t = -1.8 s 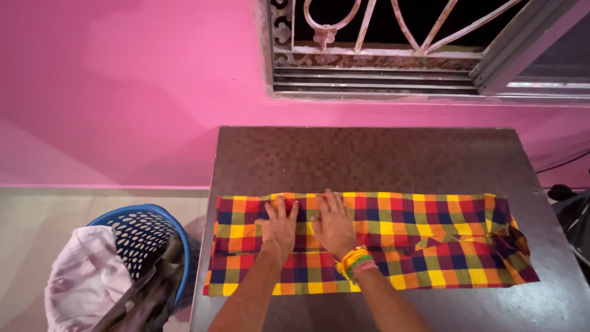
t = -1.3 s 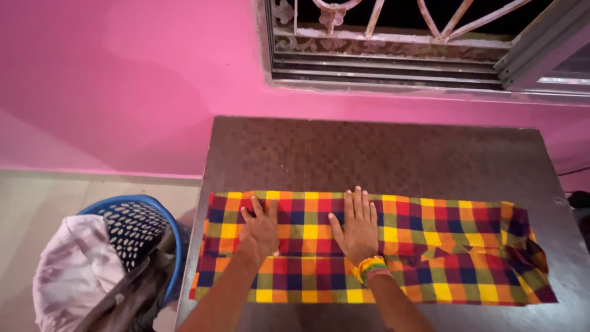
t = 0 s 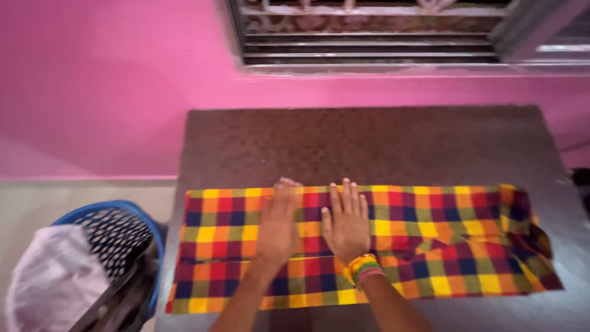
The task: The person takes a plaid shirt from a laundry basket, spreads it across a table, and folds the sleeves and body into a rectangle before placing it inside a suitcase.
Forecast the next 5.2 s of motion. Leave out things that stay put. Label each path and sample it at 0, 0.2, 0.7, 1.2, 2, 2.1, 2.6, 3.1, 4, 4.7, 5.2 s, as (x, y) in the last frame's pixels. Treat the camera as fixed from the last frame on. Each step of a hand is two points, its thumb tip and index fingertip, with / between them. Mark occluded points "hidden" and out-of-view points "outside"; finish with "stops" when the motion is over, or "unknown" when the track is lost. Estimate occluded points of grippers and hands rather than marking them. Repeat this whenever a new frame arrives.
red, yellow and navy plaid shirt: (371, 245) (371, 245) (371, 245) (371, 245) (371, 245) (371, 245) (371, 245) (371, 245) (371, 245) (371, 245) (380, 257)
left hand: (290, 221)/(294, 185) (321, 224)/(327, 193) (312, 225)/(321, 192) (363, 245)/(371, 200) (364, 250)/(374, 207) (365, 258)/(372, 210) (371, 251)/(377, 215) (333, 238)/(326, 208) (243, 252)/(228, 227) (223, 254)/(213, 230) (234, 242)/(222, 241)
right hand: (326, 210)/(335, 183) (327, 213)/(338, 184) (431, 208)/(455, 187) (408, 222)/(424, 194) (437, 221)/(456, 194) (455, 218)/(474, 192) (388, 229)/(390, 203) (387, 226)/(392, 199) (325, 228)/(327, 203) (302, 238)/(305, 209) (288, 268)/(296, 233)

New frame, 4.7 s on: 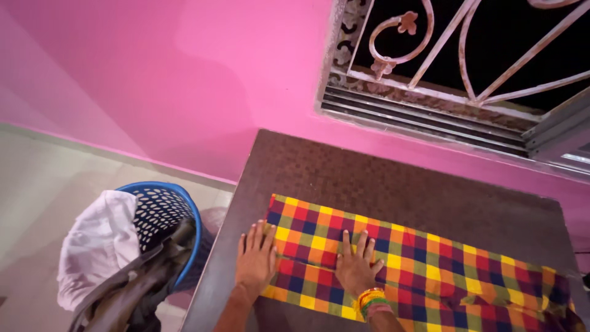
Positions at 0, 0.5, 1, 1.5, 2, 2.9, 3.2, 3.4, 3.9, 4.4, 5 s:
red, yellow and navy plaid shirt: (407, 273) (411, 281) (404, 280) (411, 288) (444, 299) (452, 299) (459, 304) (467, 308) (457, 300) (445, 295) (445, 295)
left hand: (275, 246)/(272, 223) (281, 240)/(269, 237) (277, 234)/(276, 233) (283, 230)/(278, 232) (391, 274)/(384, 233) (332, 292)/(329, 257) (339, 282)/(329, 273) (351, 285)/(342, 258) (359, 309)/(350, 269) (346, 295)/(337, 257) (345, 295)/(336, 257)
right hand: (339, 254)/(347, 230) (323, 276)/(336, 248) (323, 291)/(332, 256) (317, 295)/(325, 263) (394, 260)/(378, 253) (368, 251)/(369, 254) (373, 261)/(366, 257) (392, 271)/(381, 265) (394, 272)/(401, 278) (389, 276)/(407, 254) (335, 242)/(336, 215)

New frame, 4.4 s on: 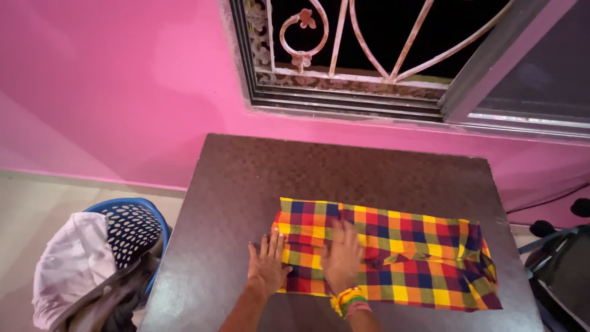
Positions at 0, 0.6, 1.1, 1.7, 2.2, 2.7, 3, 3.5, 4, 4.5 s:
left hand: (292, 268)/(282, 235) (294, 269)/(284, 236) (297, 266)/(292, 224) (288, 264)/(294, 205) (300, 236)/(284, 205) (311, 220)/(298, 194) (299, 235)/(301, 198) (296, 238)/(290, 212) (293, 241)/(281, 216) (284, 233)/(272, 233)
right hand: (325, 242)/(338, 219) (280, 222)/(280, 198) (290, 201)/(291, 200) (303, 212)/(310, 196) (316, 212)/(333, 195) (325, 211)/(343, 194) (299, 216)/(308, 198) (329, 217)/(340, 200) (323, 246)/(336, 226) (325, 250)/(338, 240)

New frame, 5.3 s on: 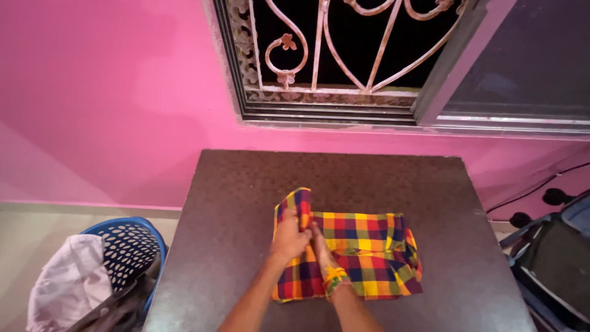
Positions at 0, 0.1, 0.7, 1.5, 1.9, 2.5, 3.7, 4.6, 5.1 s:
red, yellow and navy plaid shirt: (346, 253) (345, 252) (350, 252) (343, 240) (343, 240) (343, 240) (330, 244) (332, 249) (330, 241)
left hand: (307, 230)/(297, 216) (319, 234)/(307, 213) (286, 259)/(292, 226) (302, 242)/(291, 202) (296, 235)/(298, 197) (294, 236)/(298, 197) (281, 237)/(273, 233) (345, 257)/(336, 230) (303, 261)/(311, 225)
right hand: (313, 224)/(296, 228) (331, 226)/(310, 227) (337, 252)/(348, 242) (310, 226)/(324, 207) (306, 214)/(325, 204) (309, 208)/(325, 190) (321, 242)/(331, 234) (353, 243)/(353, 237) (329, 232)/(339, 206)

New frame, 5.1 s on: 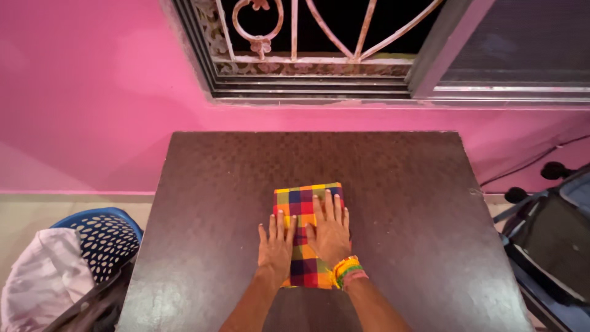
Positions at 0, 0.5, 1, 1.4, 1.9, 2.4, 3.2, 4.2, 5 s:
red, yellow and navy plaid shirt: (309, 235) (310, 231) (310, 231) (310, 231) (310, 231) (308, 237) (333, 230) (441, 224) outside
left hand: (281, 256)/(289, 217) (295, 256)/(290, 213) (306, 221)/(287, 192) (291, 256)/(293, 222) (304, 242)/(285, 207) (285, 251)/(267, 219) (334, 224)/(335, 205) (398, 189)/(397, 186) outside
right hand: (308, 225)/(318, 197) (305, 217)/(318, 194) (308, 215)/(323, 192) (308, 214)/(324, 192) (310, 239)/(329, 214) (322, 239)/(331, 216) (370, 199)/(350, 215) (513, 238)/(499, 218) outside

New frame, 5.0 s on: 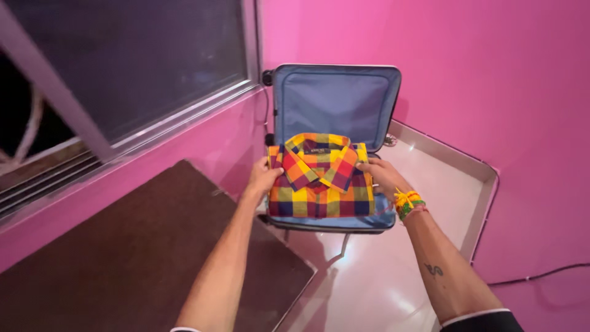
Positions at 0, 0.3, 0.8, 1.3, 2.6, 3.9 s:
red, yellow and navy plaid shirt: (320, 179) (343, 173) (348, 184) (331, 176) (330, 175) (336, 171)
left hand: (282, 167)/(282, 157) (310, 163)/(307, 156) (318, 178)/(312, 171) (315, 177)/(301, 162) (312, 185)/(309, 167) (317, 196)/(316, 166)
right hand: (359, 165)/(358, 165) (381, 163)/(378, 161) (381, 180)/(377, 172) (355, 177)/(356, 169) (334, 176)/(339, 164) (336, 170)/(342, 158)

